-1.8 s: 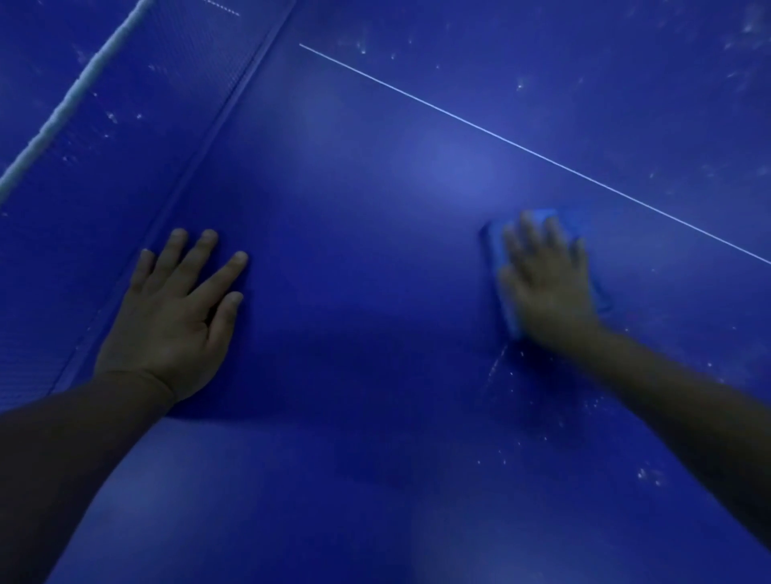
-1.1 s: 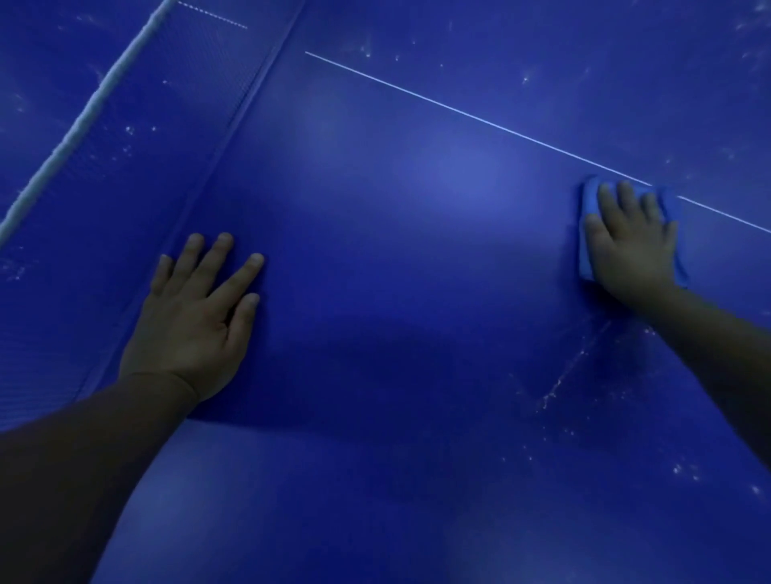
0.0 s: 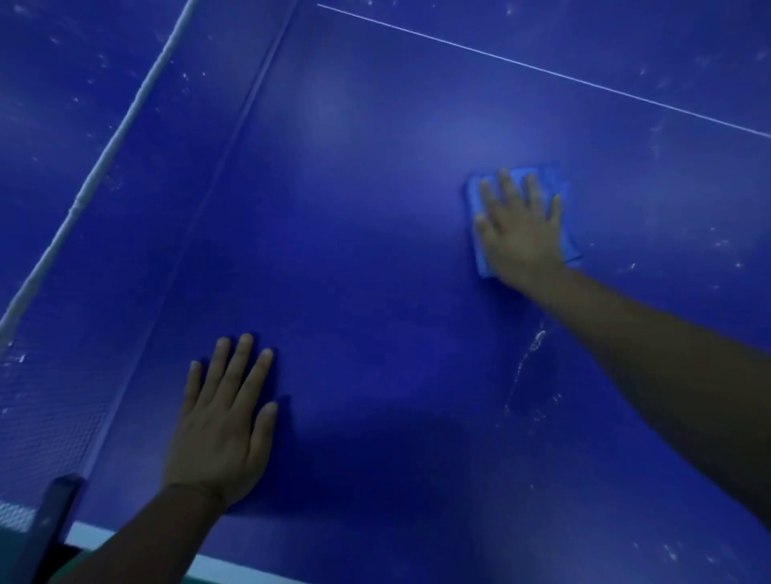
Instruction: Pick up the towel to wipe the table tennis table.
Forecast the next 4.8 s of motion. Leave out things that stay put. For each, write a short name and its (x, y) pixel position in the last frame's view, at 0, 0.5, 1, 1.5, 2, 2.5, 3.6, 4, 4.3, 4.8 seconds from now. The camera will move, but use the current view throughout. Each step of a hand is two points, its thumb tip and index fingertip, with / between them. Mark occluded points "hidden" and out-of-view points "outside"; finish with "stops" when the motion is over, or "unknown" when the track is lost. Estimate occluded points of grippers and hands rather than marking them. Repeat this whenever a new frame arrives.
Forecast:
folded blue towel: (522, 222) (574, 273) (562, 286) (569, 428) (506, 514) (419, 553) outside outside (452, 511) (492, 555)
left hand: (271, 394)/(261, 347) (267, 396)/(259, 349) (272, 393)/(260, 347) (272, 396)/(263, 347) (271, 397)/(264, 346) (270, 398)/(264, 346) (278, 407)/(264, 349) (268, 519)/(266, 442) stops
right hand: (477, 211)/(485, 178) (532, 265)/(542, 230) (520, 270)/(535, 234) (523, 408)/(537, 367) (461, 486)/(481, 434) outside/(356, 535) (571, 580)/(610, 549) (487, 548)/(517, 493) (397, 520)/(396, 458) (437, 537)/(451, 478)

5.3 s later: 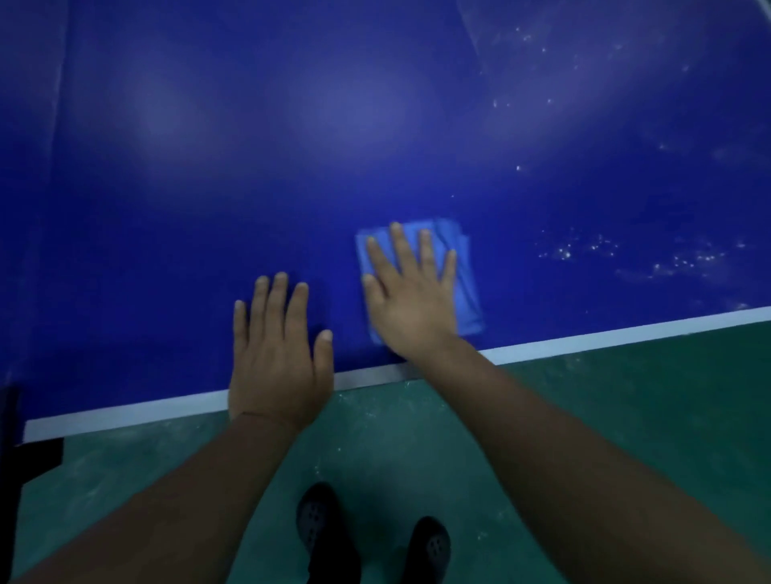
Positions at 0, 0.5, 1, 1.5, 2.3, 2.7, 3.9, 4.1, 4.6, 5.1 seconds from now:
folded blue towel: (418, 281) (619, 294) (636, 305) (648, 297) (625, 290) (532, 245) (500, 126) (484, 65) (482, 20) (492, 12)
left hand: (321, 330)/(295, 290) (329, 331)/(307, 295) (328, 330)/(306, 294) (330, 331)/(307, 293) (333, 331)/(308, 294) (334, 331)/(309, 292) (422, 128)/(397, 117) (413, 77)/(383, 70) (406, 85)/(382, 72) (402, 93)/(381, 79)
right hand: (371, 272)/(379, 234) (594, 261)/(619, 246) (611, 278)/(635, 258) (618, 270)/(639, 247) (582, 274)/(590, 244) (489, 236)/(496, 205) (466, 129)/(456, 104) (453, 66)/(440, 49) (454, 25)/(440, 8) (459, 16)/(452, 0)

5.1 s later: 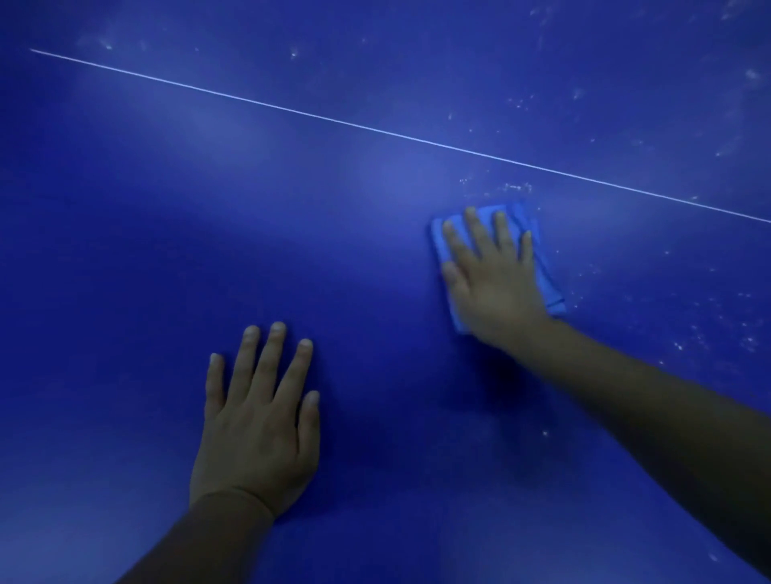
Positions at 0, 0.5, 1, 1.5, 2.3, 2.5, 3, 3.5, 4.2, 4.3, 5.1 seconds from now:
folded blue towel: (496, 266) (582, 205) (617, 221) (599, 215) (505, 365) (526, 368) (547, 345) (521, 313) (635, 380) (585, 499) outside
left hand: (308, 391)/(299, 342) (308, 391)/(296, 341) (309, 390)/(295, 341) (311, 389)/(297, 341) (309, 388)/(292, 338) (309, 386)/(294, 338) (310, 388)/(295, 337) (310, 390)/(296, 336) (313, 391)/(295, 338) (315, 397)/(292, 341) outside
right hand: (446, 264)/(450, 227) (555, 186)/(569, 163) (590, 199)/(605, 178) (566, 202)/(571, 175) (457, 398)/(436, 353) (487, 402)/(454, 364) (503, 368)/(480, 324) (477, 328)/(463, 286) (582, 372)/(587, 321) (526, 516)/(513, 458) outside/(573, 519)

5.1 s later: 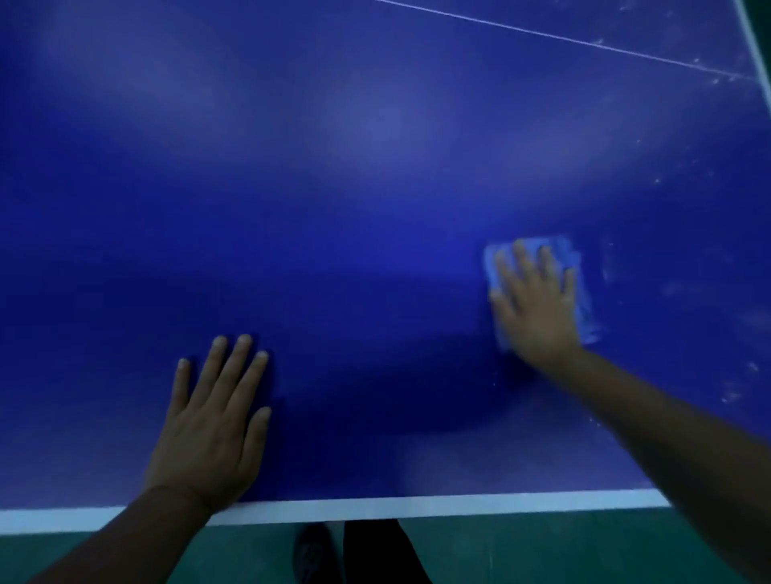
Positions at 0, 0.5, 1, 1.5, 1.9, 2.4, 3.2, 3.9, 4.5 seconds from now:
folded blue towel: (538, 294) (482, 411) (436, 459) (458, 435) (451, 481) (483, 450) (595, 414) (614, 431) (712, 444)
left hand: (266, 401)/(256, 353) (263, 404)/(256, 350) (262, 407)/(258, 348) (261, 409)/(257, 349) (257, 409)/(254, 351) (262, 402)/(253, 357) (430, 476)/(415, 418) (424, 471)/(410, 414) (427, 471)/(410, 413)
right hand: (496, 284)/(503, 252) (437, 413)/(434, 367) (401, 499)/(376, 455) (430, 475)/(400, 438) (416, 518)/(390, 480) (436, 454)/(435, 403) (565, 385)/(584, 354) (566, 433)/(558, 385) (685, 411)/(711, 392)

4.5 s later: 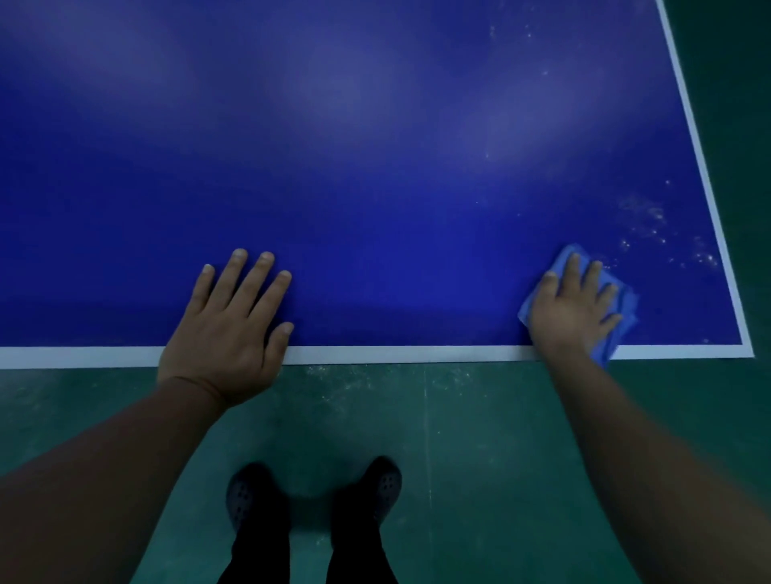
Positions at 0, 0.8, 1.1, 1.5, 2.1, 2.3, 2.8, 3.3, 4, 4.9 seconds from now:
folded blue towel: (578, 305) (534, 305) (615, 297) (677, 288) (537, 270) (482, 220) (517, 178) (497, 152) (364, 274) (440, 194)
left hand: (284, 320)/(274, 273) (419, 303)/(392, 258) (417, 302)/(389, 259) (417, 302)/(389, 259) (415, 303)/(391, 257) (412, 305)/(386, 258) (414, 301)/(383, 273) (408, 305)/(386, 262) (284, 402)/(225, 394) (385, 297)/(348, 273)
right hand: (554, 274)/(580, 259) (495, 307)/(492, 270) (588, 270)/(607, 249) (655, 258)/(675, 242) (497, 282)/(488, 246) (454, 236)/(432, 207) (483, 190)/(470, 158) (463, 168)/(447, 135) (366, 315)/(322, 318) (413, 222)/(385, 194)

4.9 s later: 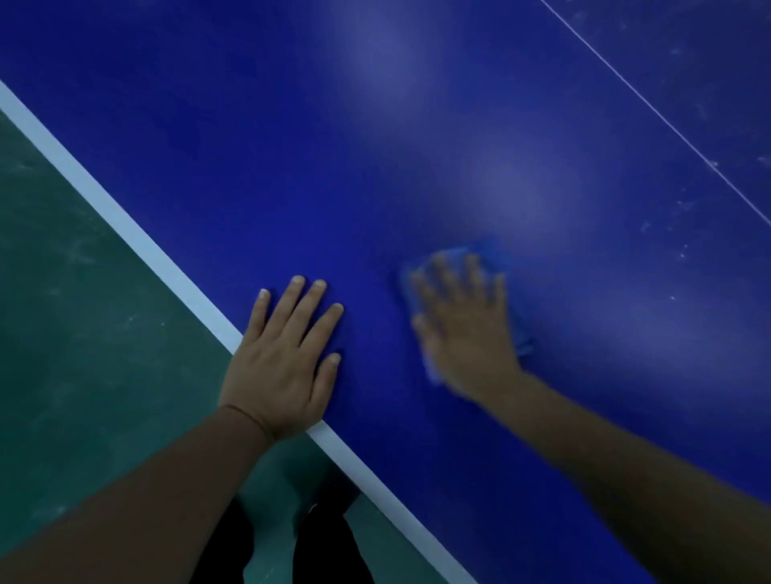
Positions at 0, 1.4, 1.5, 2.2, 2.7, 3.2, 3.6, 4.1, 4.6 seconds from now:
folded blue towel: (466, 311) (610, 463) (517, 463) (584, 487) (622, 469) (566, 419) (572, 352) (659, 221) (703, 223)
left hand: (334, 349)/(330, 304) (363, 393)/(370, 342) (363, 393)/(370, 342) (362, 393)/(371, 343) (362, 393)/(371, 343) (360, 392)/(369, 342) (427, 355)/(430, 314) (545, 254)/(538, 221) (541, 257)/(534, 227)
right hand: (422, 313)/(422, 272) (581, 421)/(613, 398) (476, 431)/(499, 390) (535, 469)/(544, 420) (582, 442)/(594, 400) (519, 404)/(527, 361) (531, 353)/(522, 312) (627, 217)/(616, 189) (672, 202)/(680, 183)

